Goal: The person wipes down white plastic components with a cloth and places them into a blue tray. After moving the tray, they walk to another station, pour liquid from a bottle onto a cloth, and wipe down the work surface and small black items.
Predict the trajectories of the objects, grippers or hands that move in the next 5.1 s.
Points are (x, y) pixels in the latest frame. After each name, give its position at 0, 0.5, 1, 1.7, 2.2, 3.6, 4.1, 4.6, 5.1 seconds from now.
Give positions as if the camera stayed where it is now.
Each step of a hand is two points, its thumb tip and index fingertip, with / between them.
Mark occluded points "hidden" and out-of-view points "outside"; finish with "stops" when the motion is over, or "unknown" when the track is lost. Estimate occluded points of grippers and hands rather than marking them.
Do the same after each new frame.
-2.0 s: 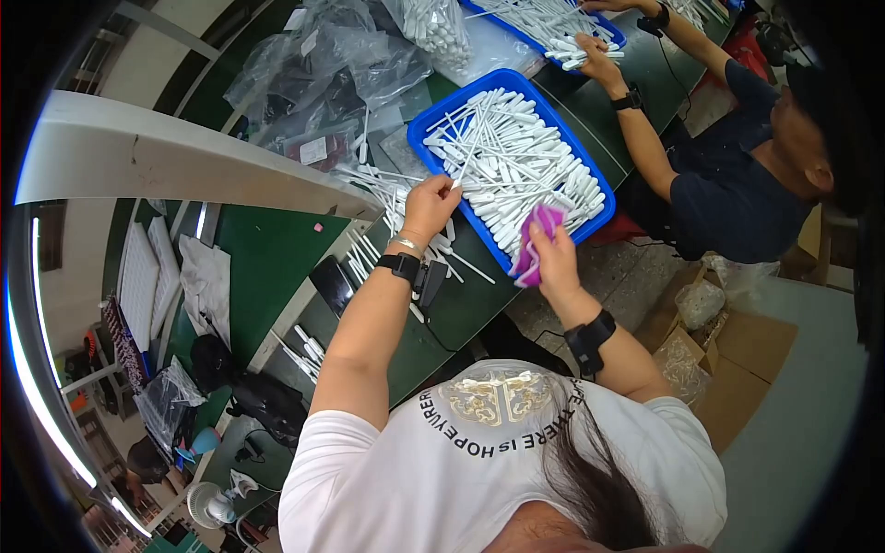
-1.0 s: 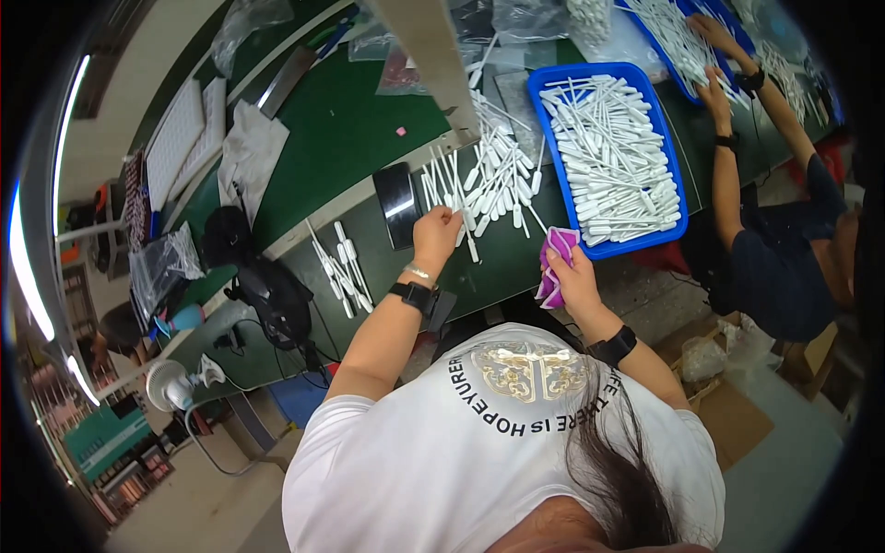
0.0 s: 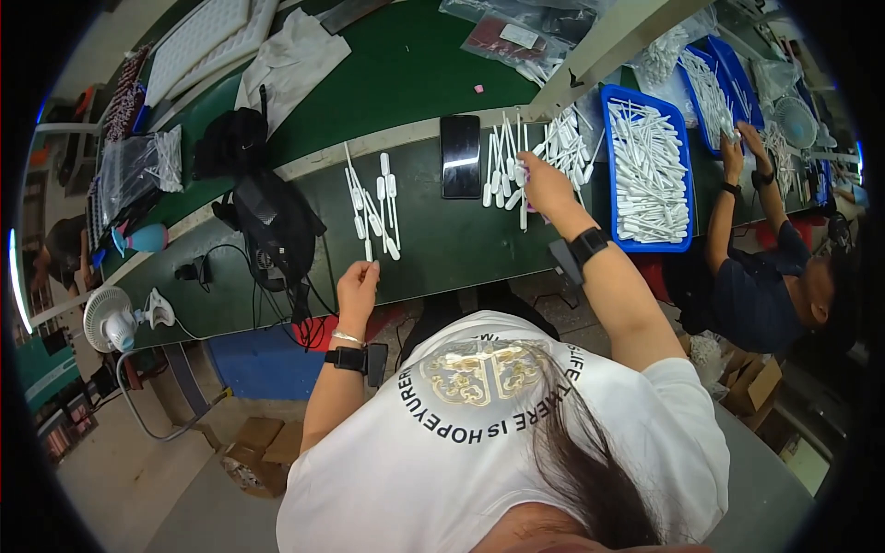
purple cloth: (524, 177) (522, 181) (420, 167) (432, 270) (462, 237) (530, 188) (479, 235) (504, 248) (510, 246)
white plastic wand: (368, 238) (370, 242) (370, 234) (423, 235) (443, 220) (478, 218) (474, 212) (455, 199) (487, 208)
white plastic wand: hidden (502, 131) (402, 128) stops
left hand: (376, 266)/(376, 274) (365, 257)/(364, 262) (375, 244)/(361, 240) (415, 273)/(415, 267) (435, 259)/(435, 254) (462, 242)/(474, 246) (466, 215)/(471, 212) (436, 171)/(450, 182) (496, 199)/(499, 209)
right hand: (520, 175)/(526, 164) (508, 160)/(523, 159) (402, 150)/(425, 146) (414, 253)/(418, 243) (465, 232)/(456, 231) (545, 170)/(523, 172) (482, 216)/(468, 221) (499, 245)/(486, 240) (512, 230)/(496, 240)

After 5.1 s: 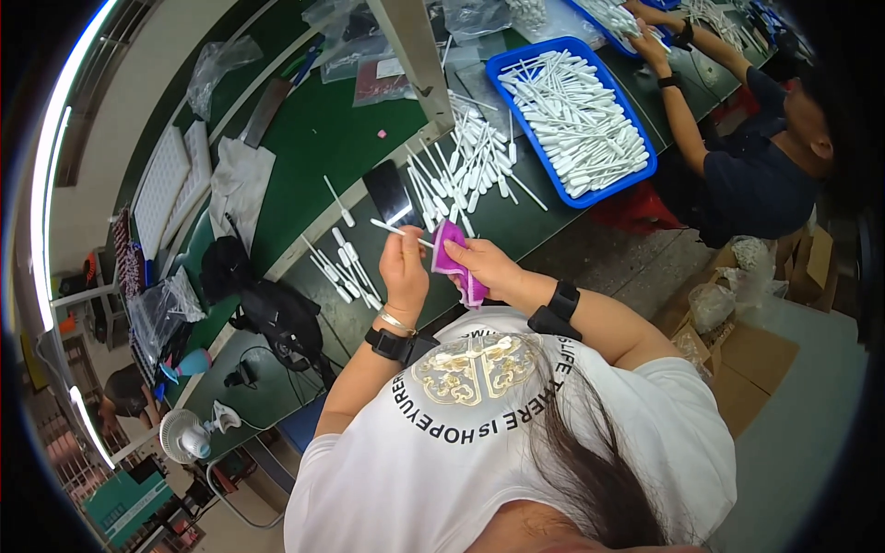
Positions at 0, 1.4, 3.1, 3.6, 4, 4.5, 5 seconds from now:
purple cloth: (455, 260) (567, 120) (397, 268) (415, 243) (403, 278) (415, 304) (420, 307)
white plastic wand: (412, 239) (563, 96) hidden hidden hidden hidden hidden
white plastic wand: (333, 281) (330, 275) (396, 311) (405, 292) (390, 262) (363, 286) (375, 278)
left hand: (410, 231)/(422, 236) (347, 290)/(341, 295) (403, 306)/(414, 313) (414, 307)/(416, 309) (413, 288)/(412, 280) (383, 275)/(395, 272) (385, 269)/(391, 273)
right hand: (449, 246)/(442, 260) (566, 94)/(561, 96) (391, 256)/(395, 260) (412, 239)/(420, 230) (400, 277)/(394, 275) (397, 310)/(402, 305) (403, 291)/(406, 284)

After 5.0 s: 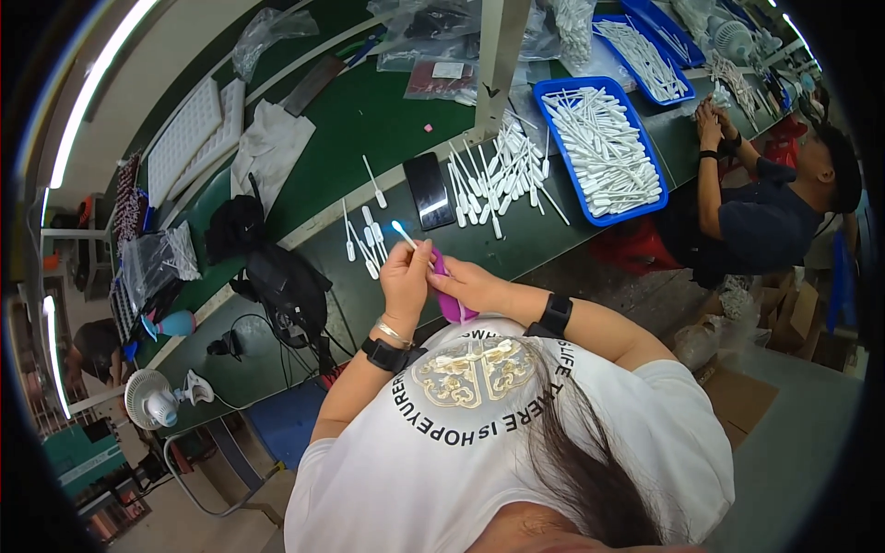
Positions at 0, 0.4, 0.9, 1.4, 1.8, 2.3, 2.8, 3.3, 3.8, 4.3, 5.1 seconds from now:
purple cloth: (448, 290) (466, 273) (511, 237) (549, 177) (495, 258) (486, 257) (527, 256) (557, 261) (534, 267) (518, 257) (455, 243)
white plastic wand: (418, 249) (429, 237) (509, 209) (555, 153) (481, 220) (451, 209) (536, 166) (560, 116) hidden hidden hidden
white plastic wand: (348, 235) (348, 235) (348, 235) (348, 235) (348, 235) (348, 235) (348, 235) (348, 235) (346, 238) (351, 226) (446, 241)
left hand: (424, 244)/(427, 250) (432, 225)/(437, 233) (470, 197)/(473, 191) (381, 281)/(385, 277) (484, 224)/(484, 216) (474, 232)/(475, 228) (530, 186)/(521, 184) (566, 138)/(567, 137) (363, 262)/(352, 263) (355, 238)/(358, 236) (451, 263)/(450, 262)
right hand: (436, 270)/(436, 267) (450, 264)/(463, 260) (508, 213)/(501, 224) (550, 156)/(549, 165) (483, 248)/(484, 241) (476, 249)/(471, 244) (520, 244)/(517, 247) (552, 253)/(548, 252) (533, 247)/(530, 255) (516, 237)/(509, 247) (451, 233)/(450, 233)

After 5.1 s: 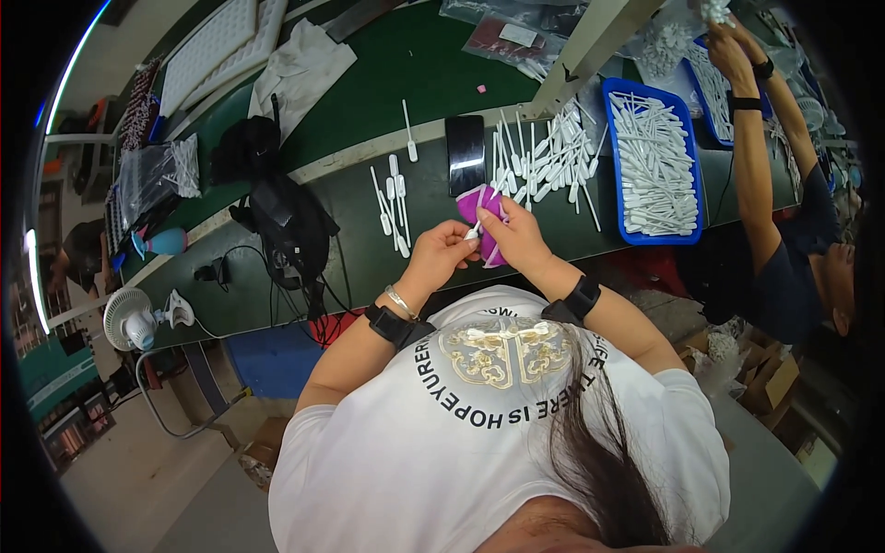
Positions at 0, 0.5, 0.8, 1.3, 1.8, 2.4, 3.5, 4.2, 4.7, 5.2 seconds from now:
purple cloth: (484, 221) (465, 238) (468, 198) (475, 190) (484, 186) (463, 228) (481, 246) (495, 280) (567, 280) (630, 196)
white plastic wand: (477, 218) (469, 206) (466, 225) (465, 238) (465, 238) (450, 223) (423, 214) (463, 243) (571, 234) hidden
left hand: (474, 241)/(473, 239) (455, 238)/(457, 232) (462, 248)/(465, 243) (456, 254)/(464, 254) (454, 258)/(464, 256) (459, 239)/(466, 232) (425, 214)/(436, 214) (469, 242)/(471, 246) (543, 229)/(543, 226) (424, 248)/(423, 246)
right hand: (484, 210)/(481, 209) (464, 244)/(462, 222) (466, 192)/(463, 187) (477, 173)/(470, 174) (501, 160)/(487, 161) (465, 222)/(454, 212) (469, 214)/(458, 221) (483, 273)/(481, 272) (566, 262)/(562, 264) (643, 170)/(633, 174)

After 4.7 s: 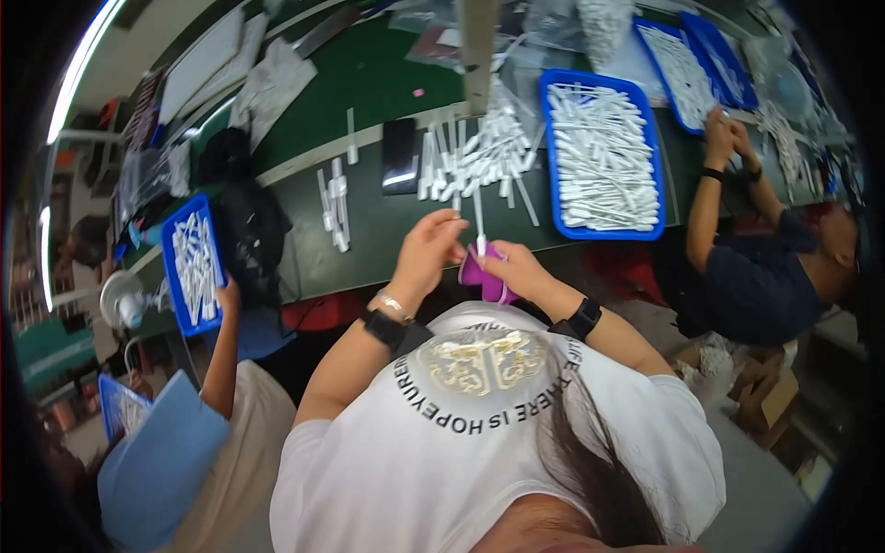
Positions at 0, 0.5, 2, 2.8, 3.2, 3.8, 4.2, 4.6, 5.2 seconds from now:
purple cloth: (487, 274) (581, 192) (436, 247) (404, 233) (398, 230) (405, 200) (438, 203) (412, 221) (431, 249)
white plastic wand: (325, 206) (325, 206) (370, 232) (386, 237) (379, 232) (391, 255) (357, 221) (387, 230) (372, 200)
left hand: (453, 221)/(458, 219) (364, 245)/(365, 242) (391, 248)/(394, 247) (396, 245)/(402, 247) (400, 244)/(404, 239) (401, 254)/(410, 258) (373, 243)/(385, 244) (401, 230)/(408, 224) (374, 185)/(384, 194)
right hand: (483, 255)/(484, 258) (594, 164)/(584, 169) (442, 223)/(427, 225) (408, 217)/(401, 218) (403, 221)/(403, 214) (405, 191)/(407, 191) (438, 185)/(431, 174) (412, 214)/(409, 206) (426, 236)/(418, 237)

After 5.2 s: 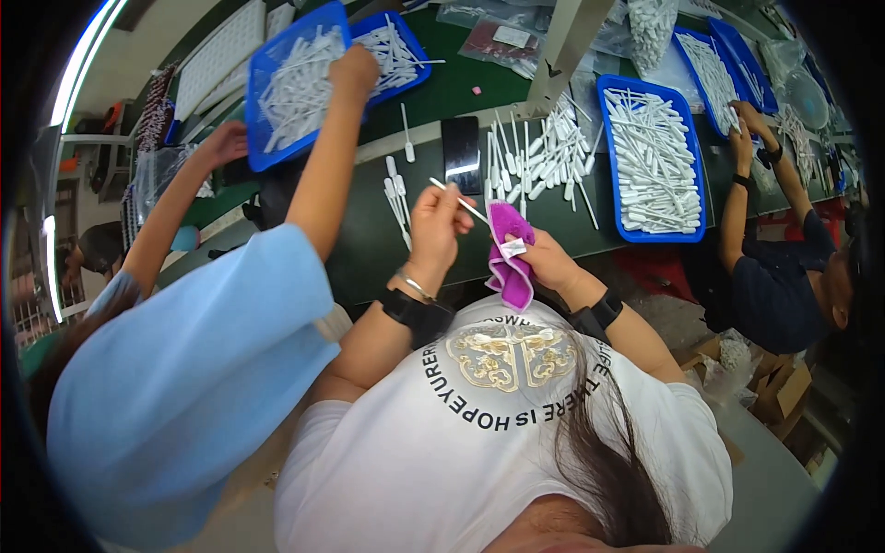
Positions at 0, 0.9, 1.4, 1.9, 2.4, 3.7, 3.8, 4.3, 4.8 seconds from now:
purple cloth: (510, 254) (513, 267) (624, 217) (639, 205) (588, 230) (479, 245) (478, 244) (493, 209) (500, 199)
white plastic wand: (465, 205) (505, 220) (637, 206) hidden hidden hidden hidden hidden hidden
white plastic wand: (393, 176) (393, 176) (393, 176) (393, 176) (377, 160) (467, 219) (468, 219) (479, 261) (481, 251)
left hand: (452, 187)/(462, 197) (505, 193)/(508, 202) (471, 210)/(474, 208) (385, 198)/(374, 192) (374, 147)/(366, 141) (467, 253)/(465, 253) (467, 254)/(465, 253) (478, 258)/(480, 262) (478, 265)/(482, 268)
right hand: (506, 241)/(495, 242) (519, 271)/(517, 261) (632, 207)/(624, 203) (648, 189)/(639, 188) (599, 212)/(591, 214) (475, 256)/(473, 227) (473, 256)/(471, 229) (481, 208)/(478, 203) (500, 189)/(498, 182)

